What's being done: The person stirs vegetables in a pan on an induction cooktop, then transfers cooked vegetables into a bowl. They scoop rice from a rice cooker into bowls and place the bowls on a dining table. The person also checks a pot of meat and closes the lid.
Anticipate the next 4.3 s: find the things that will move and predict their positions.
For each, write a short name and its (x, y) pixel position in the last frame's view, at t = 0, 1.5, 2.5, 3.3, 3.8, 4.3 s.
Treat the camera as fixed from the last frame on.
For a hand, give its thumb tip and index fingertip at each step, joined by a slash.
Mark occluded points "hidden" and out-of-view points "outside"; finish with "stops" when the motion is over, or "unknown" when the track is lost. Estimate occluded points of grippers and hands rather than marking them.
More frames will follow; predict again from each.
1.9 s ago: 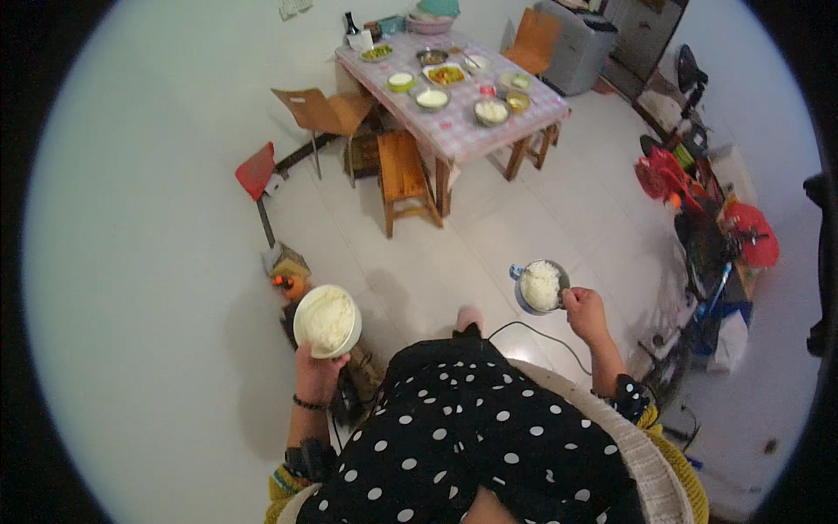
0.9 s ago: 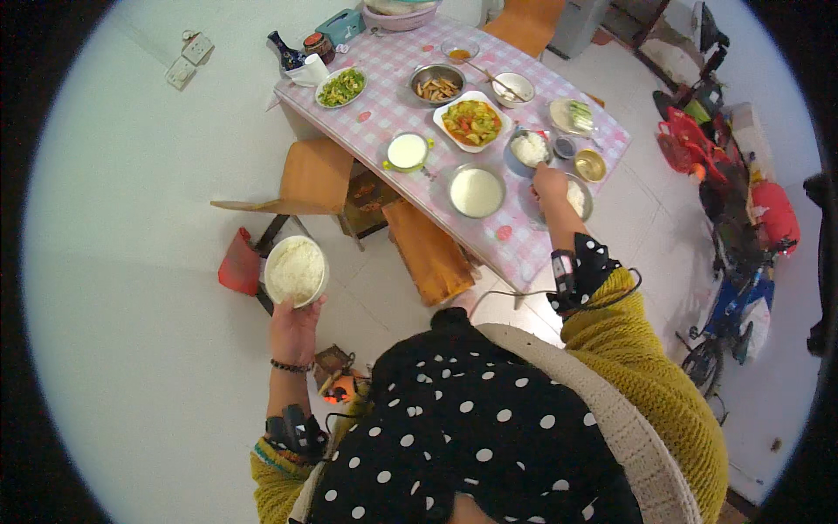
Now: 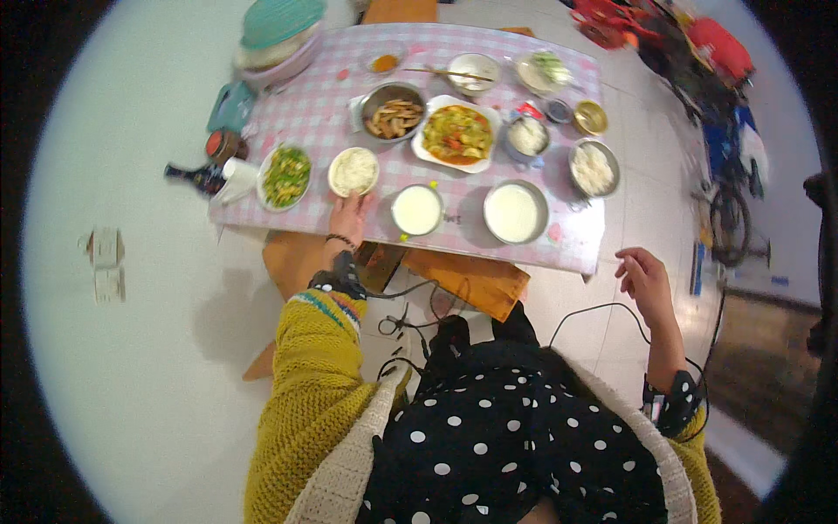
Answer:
left hand: (351, 191)/(353, 186) (732, 286)/(727, 285) (708, 488)/(705, 485) outside outside outside
right hand: (626, 258)/(616, 258) (704, 428)/(699, 433) outside outside outside outside

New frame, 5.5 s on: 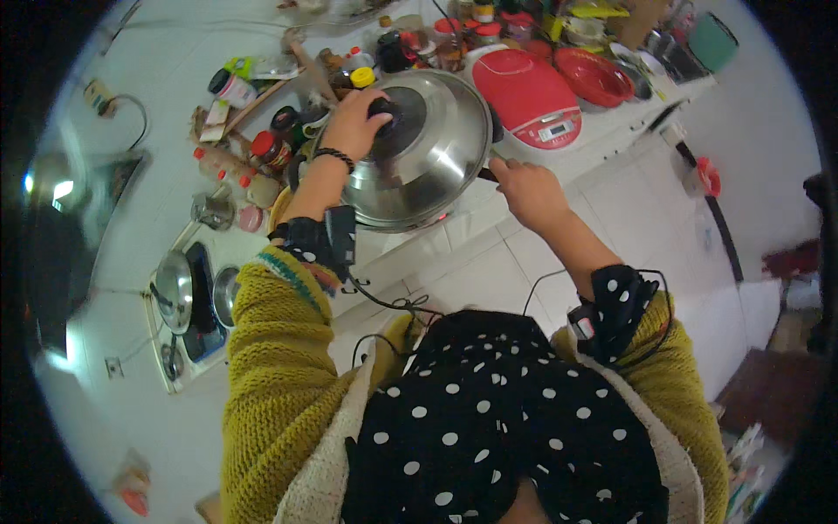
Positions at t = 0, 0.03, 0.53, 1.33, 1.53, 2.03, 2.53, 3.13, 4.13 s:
large steel pot lid with black knob: (409, 144) (407, 143) (299, 100) (296, 106) (300, 107) (302, 104) (322, 95) (378, 135) (392, 132)
steel spatula with dark handle: (483, 173) (486, 170) (439, 100) (374, 120) (366, 99) (367, 107) (416, 93) (492, 54) (180, 259)
steel and glass pan lid with black handle: (173, 291) (173, 291) (173, 291) (173, 291) (173, 291) (173, 291) (173, 291) (173, 291) (191, 272)
braised meat pieces: hidden hidden (395, 159) (379, 152) (368, 142) (377, 143) (390, 144) hidden hidden
left hand: (384, 119)/(378, 94) (381, 116)/(377, 93) (260, 107)/(266, 94) (258, 103)/(266, 90) (259, 103)/(266, 92) (261, 99)/(267, 89) (271, 87)/(276, 78) (360, 105)/(363, 87) (171, 276)/(170, 279)
right hand: (504, 186)/(505, 169) (506, 185)/(508, 169) (506, 120)/(510, 125) (492, 145)/(468, 134) (523, 119)/(492, 113) (482, 144)/(453, 132) (526, 154)/(516, 142) (596, 134)/(584, 127) (274, 260)/(283, 245)

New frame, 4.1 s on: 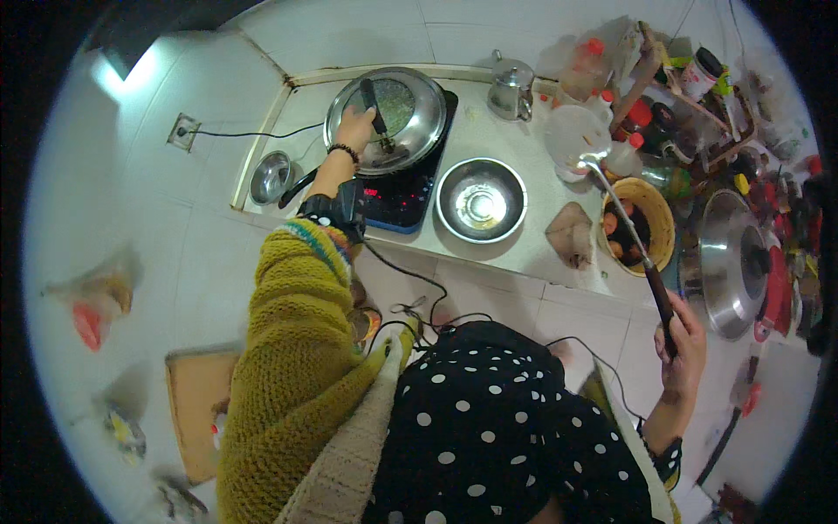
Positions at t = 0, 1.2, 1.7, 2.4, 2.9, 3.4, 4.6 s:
steel spatula with dark handle: (622, 216) (443, 123) (418, 118) (645, 176) (629, 195) (462, 124) (403, 142)
steel and glass pan lid with black handle: (385, 121) (326, 109) (336, 103) (476, 169) (509, 191) (501, 190) (501, 190)
black frying pan: (386, 135) (386, 135) (386, 135) (386, 135) (386, 135) (389, 126) (403, 132)
chopped green cabbage: (389, 107) (400, 131) (392, 133) stops
left hand: (369, 108)/(355, 108) (277, 116)/(281, 133) (281, 108)/(287, 125) (471, 135)/(462, 151) (528, 168)/(521, 168) (348, 215)/(344, 204) (356, 220)/(363, 205)
right hand: (675, 317)/(667, 294) (490, 136)/(488, 130) (466, 159)/(461, 137) (656, 266)/(646, 247) (643, 289)/(639, 270) (537, 166)/(539, 155) (439, 183)/(431, 158)

